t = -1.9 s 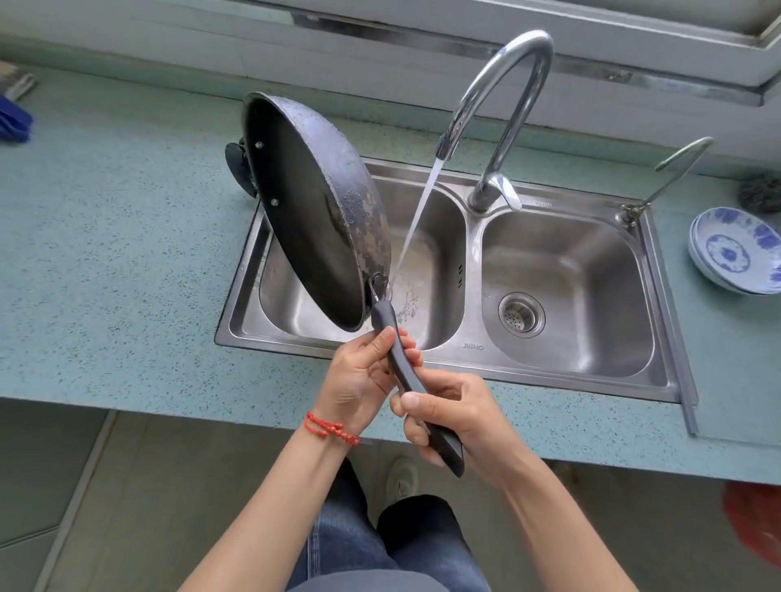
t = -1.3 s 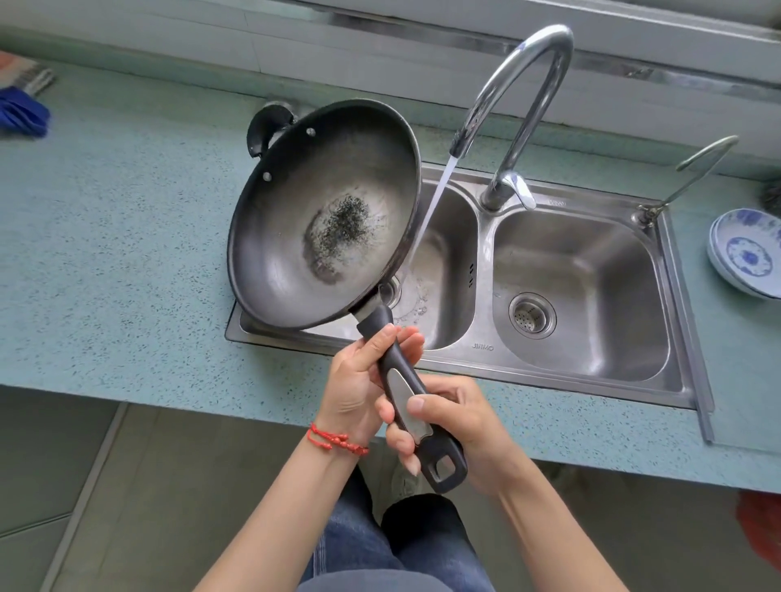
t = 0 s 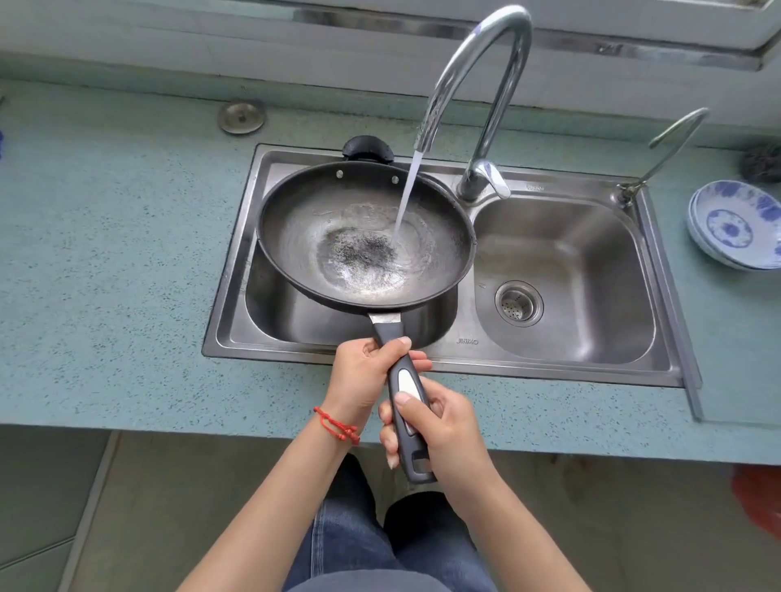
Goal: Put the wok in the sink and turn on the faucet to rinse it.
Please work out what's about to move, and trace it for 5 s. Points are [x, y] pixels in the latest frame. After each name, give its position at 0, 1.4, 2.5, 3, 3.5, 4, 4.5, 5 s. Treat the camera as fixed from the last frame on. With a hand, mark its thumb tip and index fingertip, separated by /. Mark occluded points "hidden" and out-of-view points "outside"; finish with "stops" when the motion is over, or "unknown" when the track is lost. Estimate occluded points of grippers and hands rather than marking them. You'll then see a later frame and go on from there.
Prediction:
dark wok with black handle: [366, 236] [354, 292] [361, 283] [367, 280] [369, 277] [369, 277] [363, 283] [358, 288]
left hand: [410, 340]/[416, 354] [395, 382]/[405, 400] [388, 371]/[382, 383] [385, 366]/[389, 373] [389, 365]/[389, 374] [393, 361]/[391, 370] [387, 363]/[388, 373] [386, 363]/[375, 380]
right hand: [389, 393]/[385, 401] [370, 442]/[366, 453] [383, 367]/[382, 376] [499, 211]/[514, 210] [494, 197]/[491, 195] [479, 195]/[473, 206] [424, 295]/[423, 294] [361, 393]/[363, 407]

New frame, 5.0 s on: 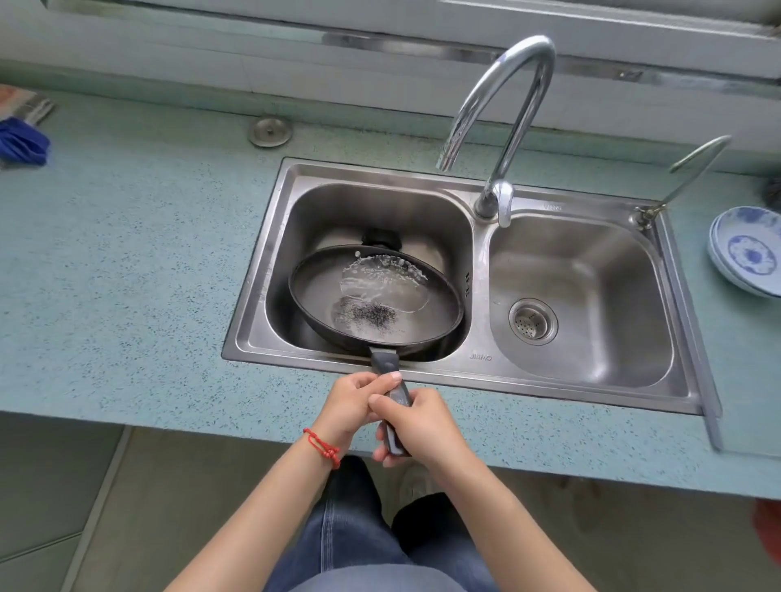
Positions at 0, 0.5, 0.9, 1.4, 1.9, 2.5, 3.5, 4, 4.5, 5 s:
dark wok with black handle: [376, 299] [371, 289] [358, 270] [343, 259] [326, 241] [361, 241] [334, 255] [341, 253] [316, 222] [291, 220]
left hand: [400, 374]/[389, 391] [420, 381]/[408, 388] [418, 374]/[426, 378] [417, 376]/[419, 382] [411, 396]/[422, 374] [417, 389]/[415, 382] [400, 374]/[397, 376] [400, 373]/[398, 377] [388, 364]/[400, 370] [394, 350]/[404, 366]
right hand: [375, 403]/[376, 417] [393, 419]/[401, 431] [410, 436]/[415, 448] [417, 445]/[418, 452] [423, 455]/[402, 460] [416, 472]/[404, 456] [399, 456]/[371, 436] [398, 455]/[373, 440] [393, 442]/[403, 453] [393, 436]/[390, 396]

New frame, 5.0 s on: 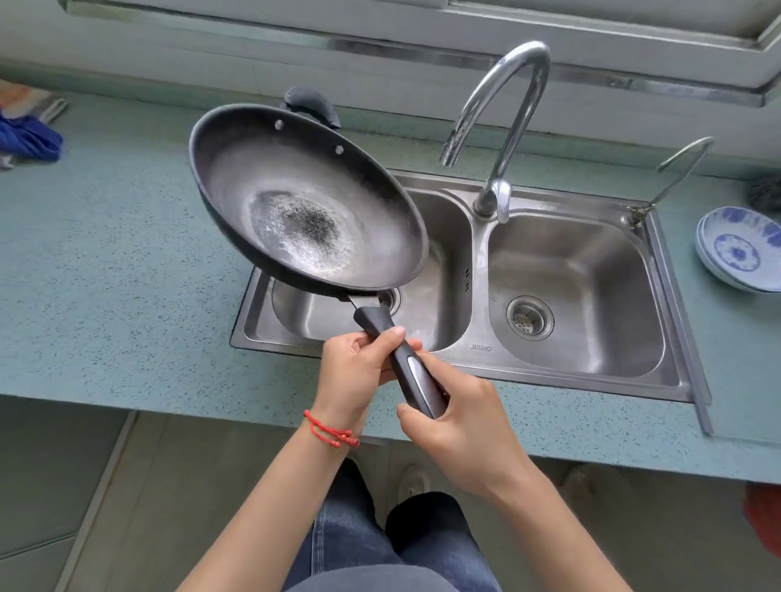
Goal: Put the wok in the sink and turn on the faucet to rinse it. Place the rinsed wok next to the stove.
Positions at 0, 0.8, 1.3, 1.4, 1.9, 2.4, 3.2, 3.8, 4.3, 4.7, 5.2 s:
dark wok with black handle: [309, 203] [306, 211] [309, 221] [307, 231] [200, 334] outside hidden hidden hidden hidden outside
left hand: [402, 328]/[412, 343] [370, 323]/[395, 332] [367, 339]/[389, 347] [370, 345]/[393, 354] [333, 424]/[353, 435] outside outside outside outside outside outside
right hand: [403, 404]/[399, 370] [358, 376]/[358, 384] [352, 401]/[355, 410] [360, 409]/[363, 420] [335, 515]/[351, 520] outside unknown

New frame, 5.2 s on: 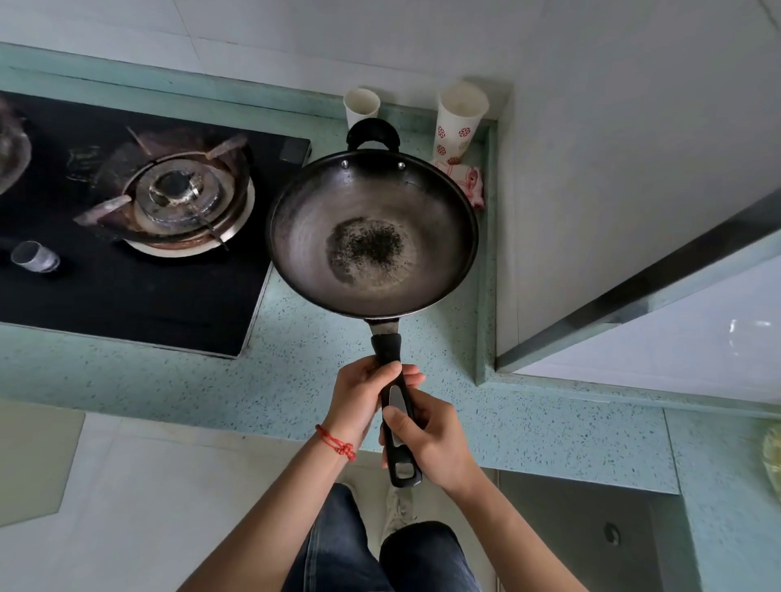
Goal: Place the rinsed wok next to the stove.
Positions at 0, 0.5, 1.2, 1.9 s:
left hand: [399, 363]/[414, 368] [423, 363]/[433, 369] [464, 346]/[467, 363] [445, 374]/[437, 372]
right hand: [386, 405]/[391, 418] [419, 402]/[419, 412] [477, 384]/[473, 393] [492, 392]/[495, 413]

